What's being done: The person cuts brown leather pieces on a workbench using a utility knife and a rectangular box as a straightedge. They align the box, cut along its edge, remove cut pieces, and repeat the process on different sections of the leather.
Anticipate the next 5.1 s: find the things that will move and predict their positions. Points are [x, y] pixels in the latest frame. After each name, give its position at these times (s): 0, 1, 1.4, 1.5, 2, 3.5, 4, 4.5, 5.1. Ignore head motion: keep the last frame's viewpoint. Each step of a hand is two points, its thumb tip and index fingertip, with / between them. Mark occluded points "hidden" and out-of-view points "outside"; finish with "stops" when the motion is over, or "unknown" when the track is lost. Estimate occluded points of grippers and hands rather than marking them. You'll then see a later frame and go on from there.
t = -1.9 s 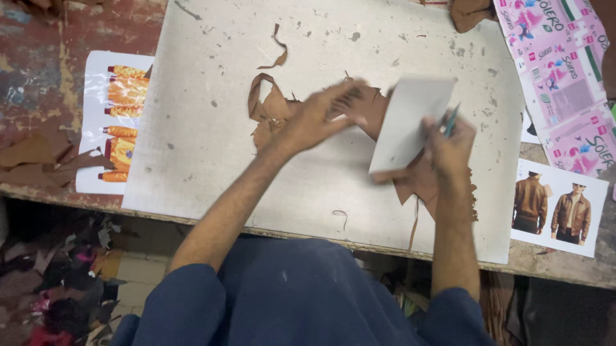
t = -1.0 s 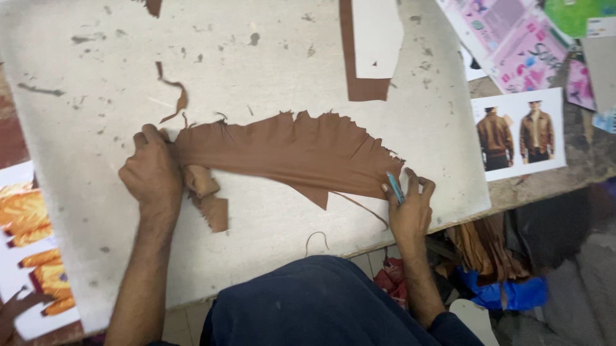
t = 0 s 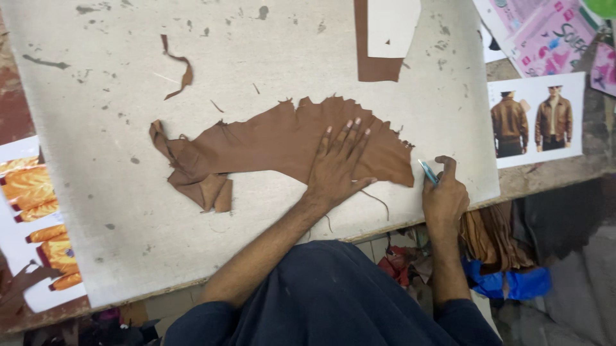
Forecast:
printed cardboard template: [392, 27] [392, 27] [393, 22] [391, 18] [318, 167] [329, 164] [331, 154] stops
teal utility knife: [428, 173] [407, 174] [395, 44] [399, 30] [334, 192] [347, 194] [404, 165] [422, 178] [392, 146]
ragged brown leather piece: [289, 144] [293, 154] [296, 158] [296, 158] [296, 158] [296, 158] [296, 143] [301, 141] [232, 150]
left hand: [379, 181]/[366, 129] [238, 151]/[219, 122] [335, 242]/[348, 226] [338, 252]/[350, 239] [259, 188]/[254, 175] [307, 171]/[283, 159] [350, 157]/[287, 136] [353, 151]/[288, 133] [356, 151]/[288, 137]
right hand: [429, 176]/[440, 163] [394, 171]/[404, 149] [378, 54]/[423, 34] [377, 51]/[418, 30] [348, 177]/[331, 165] [342, 197]/[340, 187] [403, 171]/[413, 163] [418, 178]/[418, 161] [390, 167]/[376, 171]

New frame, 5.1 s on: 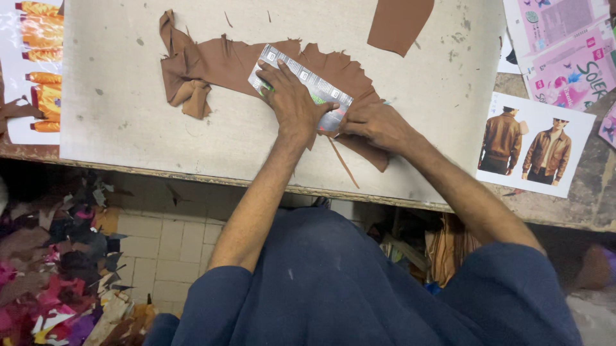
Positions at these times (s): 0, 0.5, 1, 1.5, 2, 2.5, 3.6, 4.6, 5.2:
printed cardboard template: [305, 89] [307, 94] [316, 89] [312, 95] [316, 93] [330, 86] [336, 67] [330, 78] [351, 95]
teal utility knife: [371, 111] [438, 18] [320, 51] [309, 70] [304, 82] [298, 95] [311, 111] [316, 29] outside
left hand: [337, 107]/[276, 64] [333, 112]/[274, 65] [333, 106]/[276, 60] [323, 112]/[279, 58] [313, 106]/[277, 55] [265, 66]/[278, 51] [295, 104]/[287, 81] [302, 115]/[291, 91] [295, 115]/[284, 77]
right hand: [362, 132]/[347, 130] [388, 65]/[379, 59] [324, 54]/[323, 45] [308, 79]/[304, 62] [382, 91]/[377, 86] [282, 97]/[279, 84] [302, 131]/[291, 124] [304, 48]/[288, 49] [303, 8]/[300, 4]

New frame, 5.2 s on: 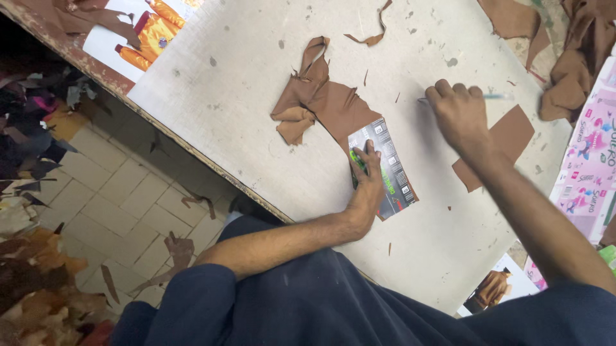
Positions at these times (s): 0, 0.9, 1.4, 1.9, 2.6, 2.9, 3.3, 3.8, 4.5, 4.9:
printed cardboard template: [385, 168] [383, 191] [526, 138] stops
teal utility knife: [467, 97] [402, 203] [439, 195] [470, 189] stops
ragged brown leather piece: [322, 98] [322, 98] [322, 98] [292, 151] outside hidden hidden hidden hidden hidden
thin curled leather scrap: [375, 31] [375, 31] [375, 31] [375, 31] outside [141, 172] hidden hidden hidden hidden
wavy brown leather strip: [510, 17] [510, 17] [510, 17] [510, 17] [510, 17] [510, 17] outside hidden hidden hidden
left hand: [362, 186]/[376, 150] [412, 196]/[429, 190] [372, 208]/[386, 175] [247, 134]/[264, 127] outside outside outside outside outside outside
right hand: [430, 106]/[430, 101] [408, 220]/[434, 198] [505, 192]/[553, 183] [320, 186]/[351, 144] [352, 10]/outside [201, 114]/[176, 97] outside outside outside outside

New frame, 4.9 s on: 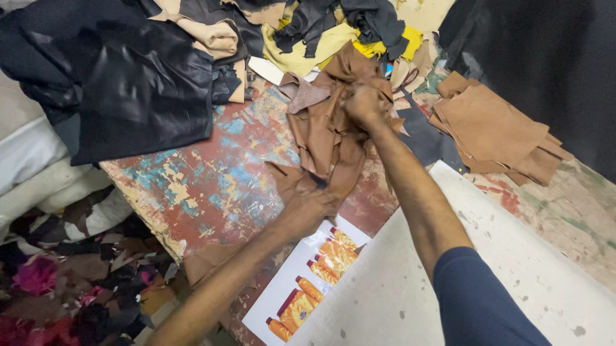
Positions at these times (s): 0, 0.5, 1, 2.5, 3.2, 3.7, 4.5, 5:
long brown leather piece: hidden [317, 128] [354, 70] outside outside outside outside outside
narrow brown leather offcut: [308, 183] [245, 184] [245, 184] [245, 184] [245, 184] [245, 184] [245, 184] hidden
crumpled bunch of brown leather: [339, 120] [381, 230] stops
left hand: [322, 216]/[332, 215] [300, 134]/[286, 133] [328, 27]/[337, 31] outside [333, 334]/[304, 307] outside [345, 326]/[340, 315] outside
right hand: [339, 102]/[343, 82] [416, 234]/[406, 216] [434, 209]/[437, 189] outside outside outside outside outside

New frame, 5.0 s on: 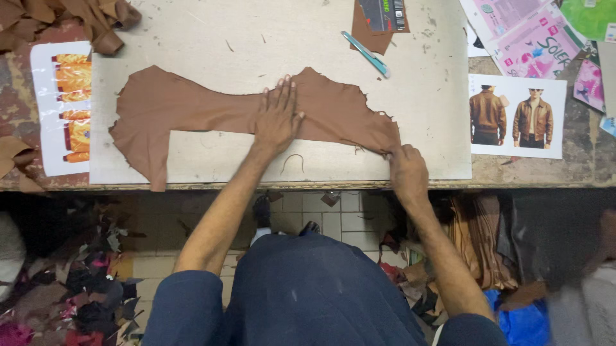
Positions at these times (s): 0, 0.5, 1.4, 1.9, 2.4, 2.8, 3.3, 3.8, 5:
printed cardboard template: [385, 15] [385, 15] [385, 15] [370, 3] outside [328, 114] stops
long brown leather piece: [250, 113] [246, 118] [245, 116] [244, 99] [247, 88] stops
left hand: [303, 113]/[292, 83] [402, 202]/[398, 193] [341, 190]/[370, 171] [285, 109]/[276, 78] [275, 87]/[248, 54] [295, 111]/[294, 112] [296, 114]/[296, 113] [291, 124]/[280, 116] [293, 126]/[294, 103]
right hand: [389, 157]/[391, 151] [412, 157]/[415, 154] [396, 138]/[407, 129] unknown

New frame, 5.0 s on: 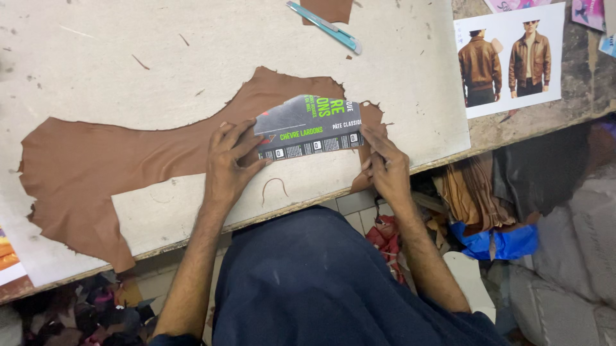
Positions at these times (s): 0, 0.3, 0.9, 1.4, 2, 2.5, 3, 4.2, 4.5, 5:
printed cardboard template: [309, 127] [312, 127] [312, 127] [307, 133] [323, 143] [331, 143] [319, 135] [312, 145] [306, 145] [312, 147]
teal utility knife: [324, 27] [324, 27] [324, 27] [324, 27] [324, 27] [324, 27] [307, 18] [239, 93] [259, 27] [281, 93]
long brown leather piece: [197, 149] [197, 149] [202, 146] [199, 154] [184, 140] stops
left hand: [269, 164]/[263, 137] [271, 163]/[268, 142] [311, 143]/[349, 114] [322, 149]/[352, 124] [276, 172]/[273, 161] [279, 170]/[275, 162] [330, 143]/[281, 149] [316, 141]/[272, 143] [323, 144]/[277, 137] [336, 139]/[278, 133]
right hand: [375, 152]/[364, 129] [375, 148]/[363, 130] [364, 105]/[372, 103] [365, 107]/[372, 96] [382, 148]/[367, 133] [389, 147]/[373, 134] [340, 50]/[333, 36] [260, 141]/[249, 148] [261, 74]/[250, 73] [284, 116]/[272, 113]

